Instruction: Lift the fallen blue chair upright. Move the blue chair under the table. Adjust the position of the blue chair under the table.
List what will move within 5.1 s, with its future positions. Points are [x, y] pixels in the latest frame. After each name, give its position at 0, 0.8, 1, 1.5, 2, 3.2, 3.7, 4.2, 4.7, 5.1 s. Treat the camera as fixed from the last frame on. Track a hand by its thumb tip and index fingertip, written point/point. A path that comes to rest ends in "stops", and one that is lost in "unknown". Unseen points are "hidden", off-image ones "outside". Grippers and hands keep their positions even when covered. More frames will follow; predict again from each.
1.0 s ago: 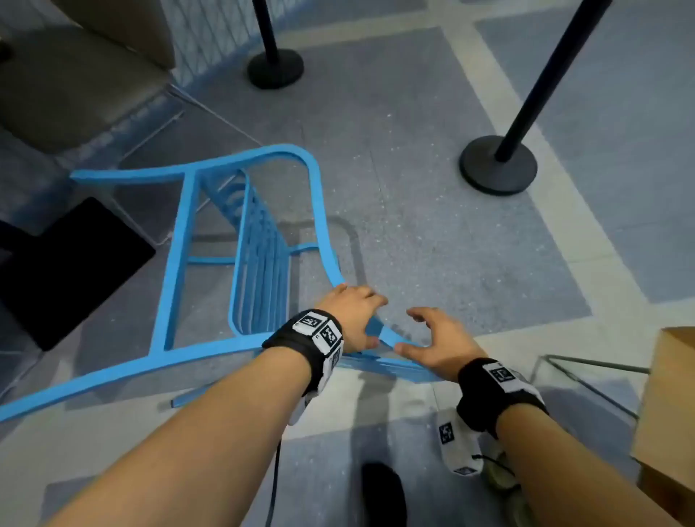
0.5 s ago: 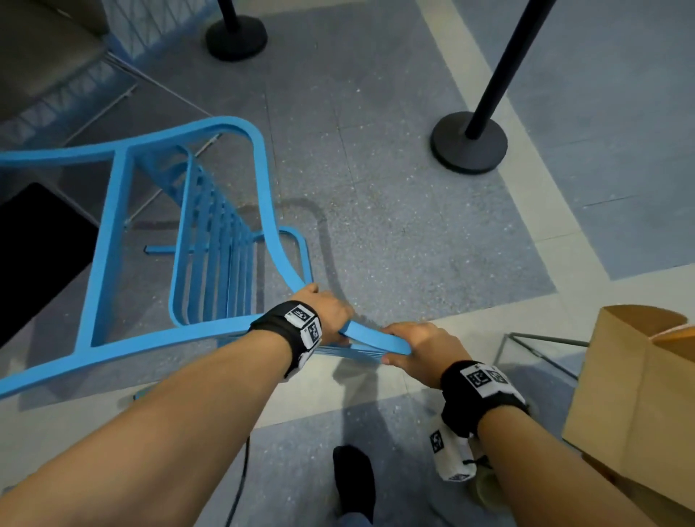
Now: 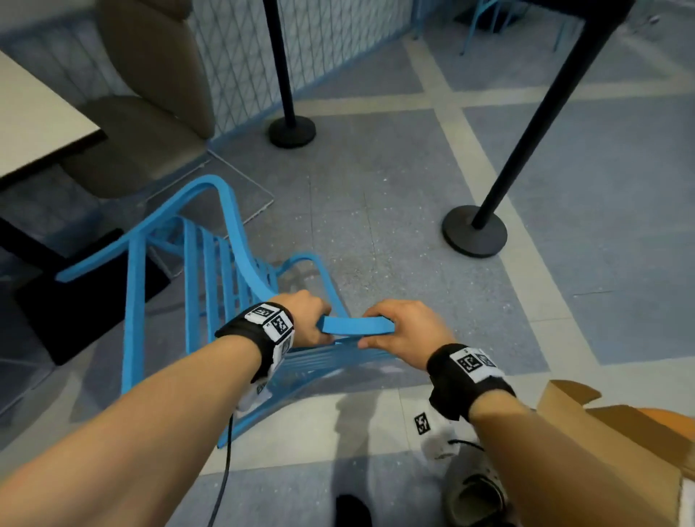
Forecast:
blue slatted chair: [223, 291] [66, 343] [7, 356] outside outside outside outside outside outside outside
left hand: [334, 340]/[317, 327] [12, 454]/outside outside outside outside outside outside outside outside outside
right hand: [359, 344]/[366, 325] [174, 424]/[193, 408] [93, 418]/[127, 401] [131, 418]/[136, 403] [30, 478]/[51, 454] outside/[98, 476] outside/[131, 498] outside/[138, 498] outside/[114, 510] outside/[121, 477]

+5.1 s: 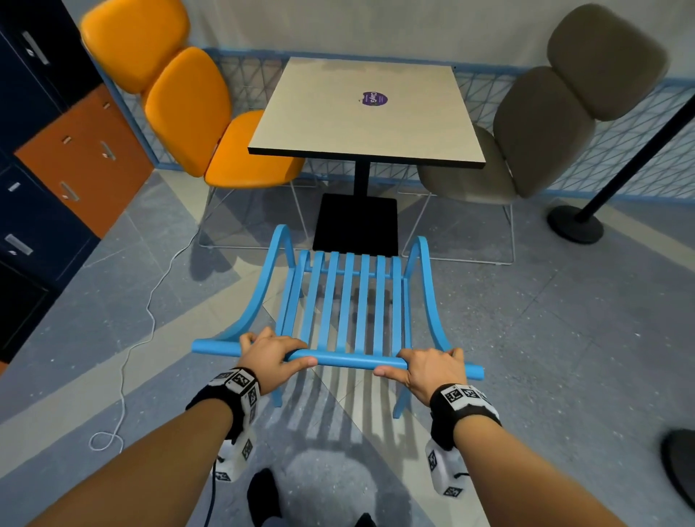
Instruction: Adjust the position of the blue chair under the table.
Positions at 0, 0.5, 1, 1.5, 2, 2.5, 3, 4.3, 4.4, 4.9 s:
blue slatted chair: [345, 309] [344, 275] [342, 240] [342, 219] [356, 212] [356, 215] [351, 213] [362, 217] [363, 215] [367, 213]
left hand: [316, 357]/[307, 353] [319, 315]/[310, 315] [323, 272]/[314, 277] [330, 248]/[311, 255] [342, 240]/[323, 249] [326, 234]/[304, 248] [321, 236]/[304, 244] [329, 234]/[316, 245] [333, 238]/[319, 246] [331, 234]/[319, 241]
right hand: [377, 370]/[409, 373] [375, 322]/[401, 331] [373, 280]/[403, 296] [376, 255]/[404, 273] [391, 245]/[414, 259] [402, 247]/[414, 255] [401, 244]/[413, 254] [409, 247]/[421, 259] [412, 246]/[423, 258] [407, 241]/[418, 254]

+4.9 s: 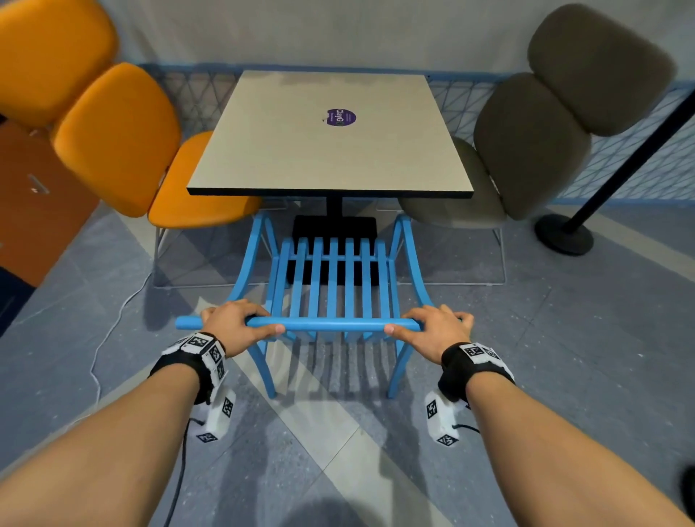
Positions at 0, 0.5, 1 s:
blue slatted chair: [332, 285] [326, 280] [310, 278]

